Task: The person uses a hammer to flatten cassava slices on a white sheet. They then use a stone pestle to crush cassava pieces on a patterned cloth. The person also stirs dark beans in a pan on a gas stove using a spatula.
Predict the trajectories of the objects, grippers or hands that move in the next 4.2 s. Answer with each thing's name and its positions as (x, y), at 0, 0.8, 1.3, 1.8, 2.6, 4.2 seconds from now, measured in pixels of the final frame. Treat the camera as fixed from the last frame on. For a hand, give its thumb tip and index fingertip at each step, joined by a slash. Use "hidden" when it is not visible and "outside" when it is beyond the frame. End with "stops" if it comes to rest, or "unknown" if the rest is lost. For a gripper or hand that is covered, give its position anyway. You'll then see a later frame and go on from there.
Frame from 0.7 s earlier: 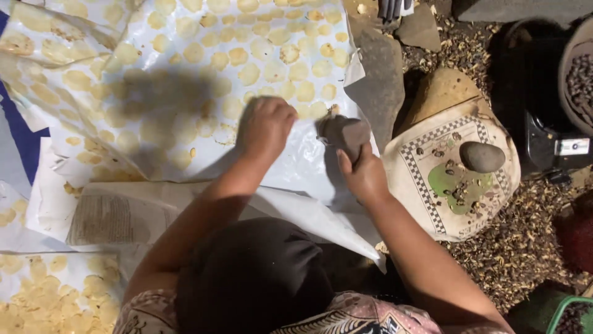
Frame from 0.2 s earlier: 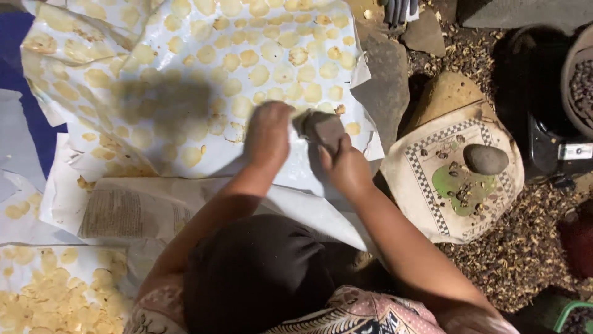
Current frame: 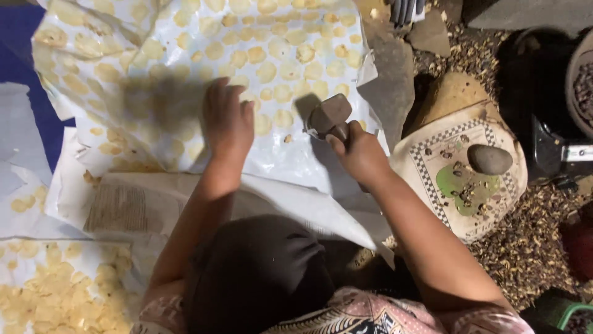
hammer with a wooden handle: (335, 122) (331, 133) (353, 126) (349, 126) (318, 79) (310, 111)
white sheet covered with flattened cassava slices: (221, 79) (210, 76) (230, 78) (207, 81) (217, 88) (194, 89)
left hand: (251, 105)/(244, 92) (243, 84)/(220, 52) (219, 108)/(212, 97) (267, 79)/(269, 75) (119, 108)/(89, 95) (4, 96)/outside
right hand: (329, 142)/(348, 137) (326, 147)/(343, 140) (339, 139)/(361, 138) (334, 141)/(356, 142) (312, 97)/(333, 96) (384, 59)/(381, 53)

